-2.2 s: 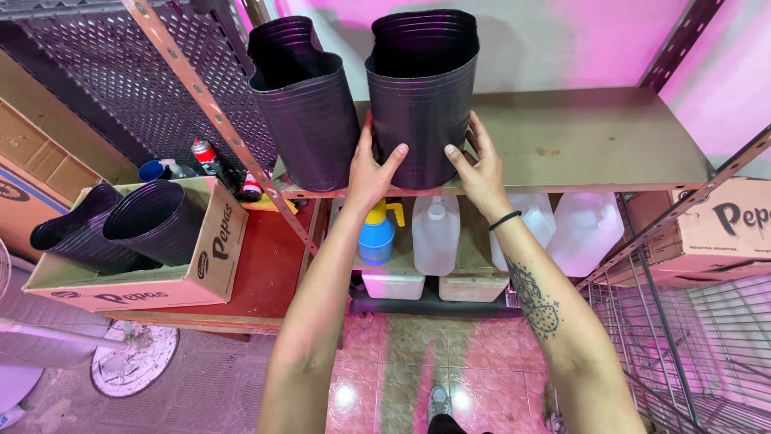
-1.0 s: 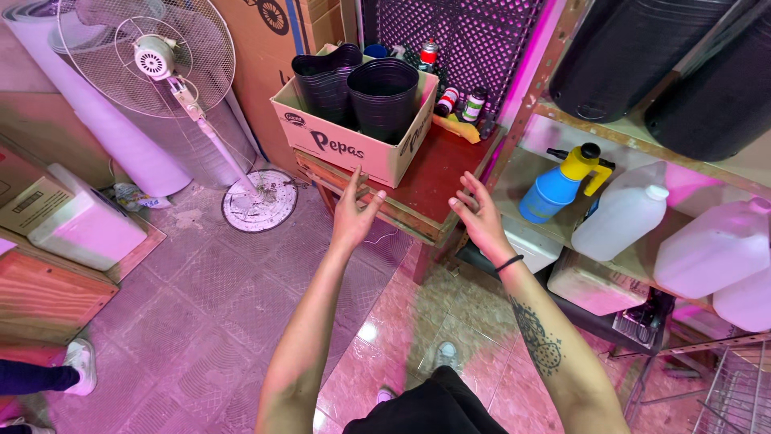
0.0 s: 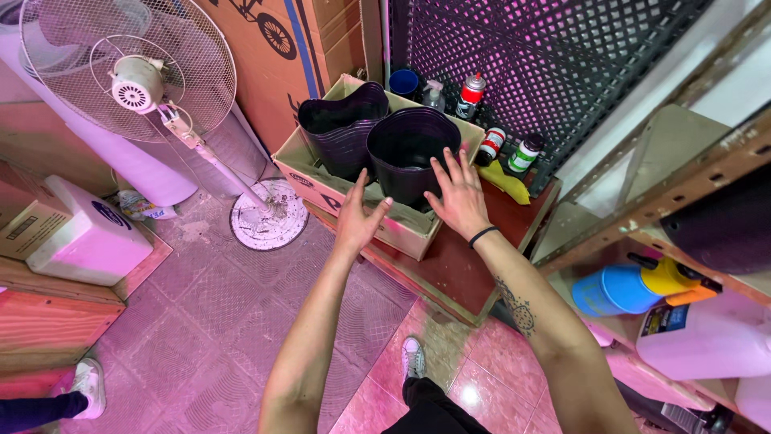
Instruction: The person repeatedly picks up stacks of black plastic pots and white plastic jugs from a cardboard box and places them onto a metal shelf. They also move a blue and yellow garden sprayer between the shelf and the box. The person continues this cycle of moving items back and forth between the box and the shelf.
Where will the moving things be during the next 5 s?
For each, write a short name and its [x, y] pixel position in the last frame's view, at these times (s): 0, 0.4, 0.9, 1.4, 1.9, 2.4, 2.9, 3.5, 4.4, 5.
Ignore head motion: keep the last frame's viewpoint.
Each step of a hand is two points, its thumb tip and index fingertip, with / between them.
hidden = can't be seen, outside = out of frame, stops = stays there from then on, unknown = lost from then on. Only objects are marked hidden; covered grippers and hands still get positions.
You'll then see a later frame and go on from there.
stack of black plastic pots: [412, 154] [404, 149] [415, 129] [386, 187] [532, 361] outside outside outside outside outside
left hand: [391, 201]/[364, 168] [387, 186]/[355, 153] [394, 185]/[348, 140] [393, 236]/[328, 160] [498, 383]/[429, 273] outside outside outside outside/[750, 380] [402, 392]/[365, 335]
right hand: [425, 193]/[432, 159] [418, 174]/[421, 167] [429, 155]/[432, 149] [442, 187]/[446, 156] [528, 370]/[620, 310] outside outside outside outside [511, 350]/[538, 308]

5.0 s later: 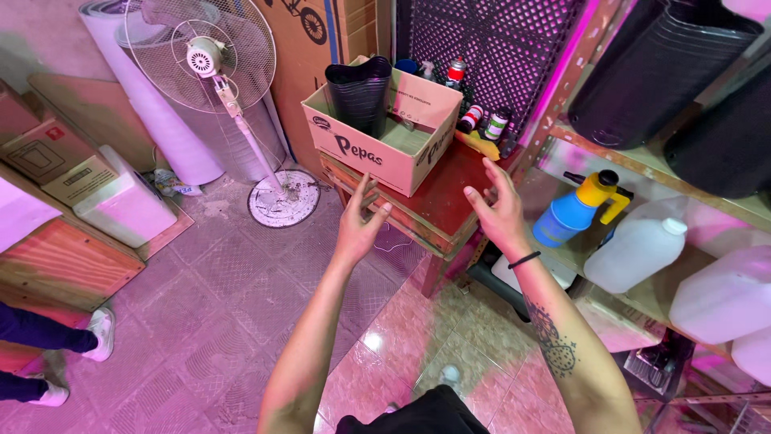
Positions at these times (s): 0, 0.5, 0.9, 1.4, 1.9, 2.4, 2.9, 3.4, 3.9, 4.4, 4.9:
stack of black plastic pots: [359, 94] [359, 94] [359, 94] [358, 102] [360, 70] [360, 55] [377, 81] [557, 154] outside outside outside
left hand: [389, 207]/[367, 172] [333, 168]/[309, 145] [334, 135]/[313, 117] [335, 133]/[315, 120] [343, 106]/[310, 85] [352, 92]/[311, 46] [368, 137]/[318, 93] [532, 218]/[497, 134] outside outside outside
right hand: [468, 189]/[486, 158] [396, 139]/[406, 112] [372, 105]/[382, 79] [370, 103]/[373, 95] [378, 66]/[382, 58] [394, 26]/[401, 14] [428, 87]/[478, 20] [583, 211]/[639, 172] outside outside outside

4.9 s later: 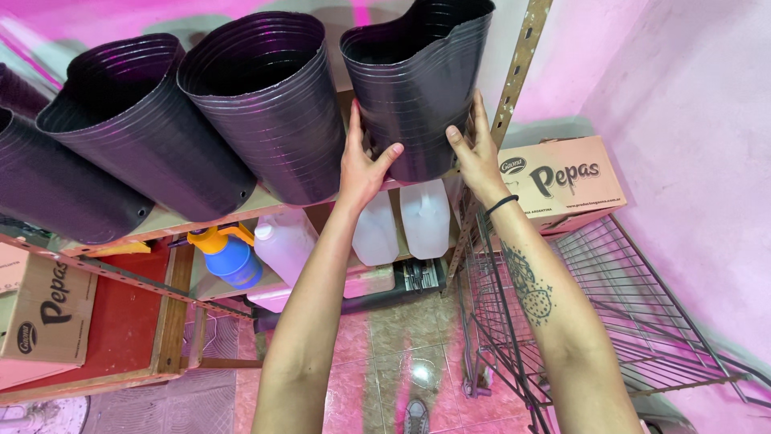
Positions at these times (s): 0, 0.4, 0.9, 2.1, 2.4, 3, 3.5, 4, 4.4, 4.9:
stack of black plastic pots: [416, 90] [417, 111] stops
left hand: [405, 141]/[353, 97] [399, 157]/[354, 118] [319, 346]/[284, 304] outside outside outside outside outside outside outside
right hand: [445, 122]/[475, 85] [450, 142]/[475, 110] [431, 287]/[437, 244] outside outside outside outside outside outside outside

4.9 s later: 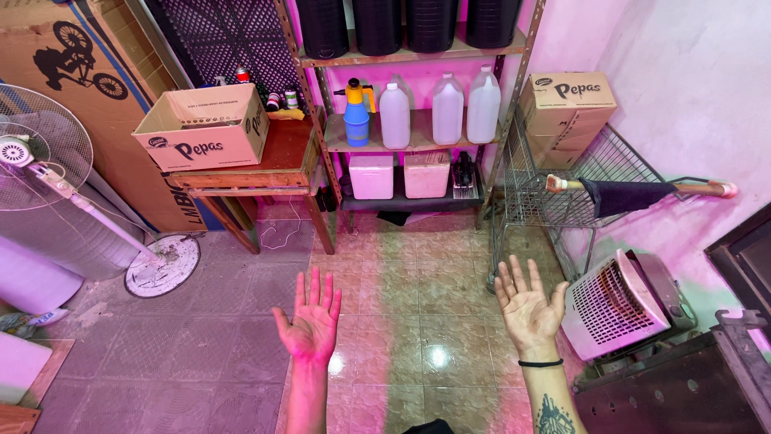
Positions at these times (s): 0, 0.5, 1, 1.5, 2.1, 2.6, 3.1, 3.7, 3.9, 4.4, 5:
stack of black plastic pots: [323, 27] [323, 27] [323, 27] [323, 27] [323, 27] [327, 18] [327, 15] [270, 40] [245, 48] [183, 76] [177, 106]
left hand: [269, 306]/[301, 271] [322, 260]/[312, 243] [311, 209]/[300, 191] [304, 148]/[294, 134] [320, 59]/[303, 47] [331, 34]/[301, 18] [327, 38]/[302, 17] [256, 49]/[248, 46] [232, 54]/[224, 56] [165, 77]/[166, 80] [171, 113]/[164, 112]
right hand: [569, 279]/[530, 257] [468, 253]/[468, 234] [409, 186]/[414, 168] [382, 128]/[386, 117] [344, 54]/[355, 40] [329, 36]/[353, 19] [339, 49]/[355, 22] [292, 85]/[304, 53] [270, 90]/[281, 60] [203, 107]/[218, 85] [196, 131]/[208, 114]

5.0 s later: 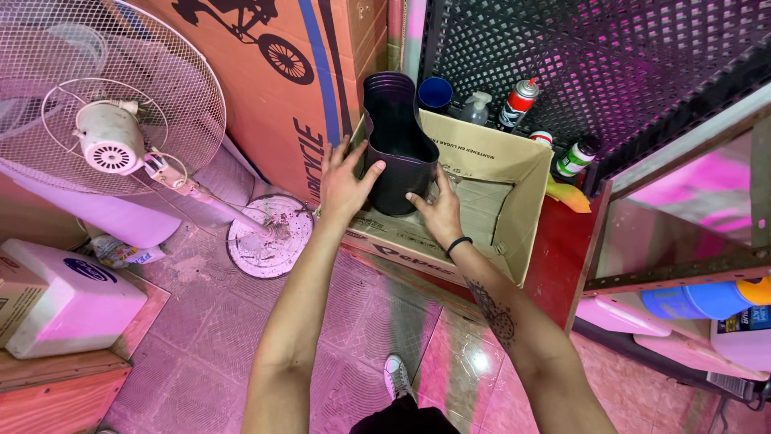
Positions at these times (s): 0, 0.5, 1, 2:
stack of black plastic pots: [398, 147] [387, 158] [394, 164] [394, 164]
left hand: [385, 164]/[367, 142] [370, 176]/[326, 139] [368, 200]/[319, 160] outside
right hand: [407, 193]/[437, 159] [402, 207]/[425, 170] [430, 221]/[446, 181] outside

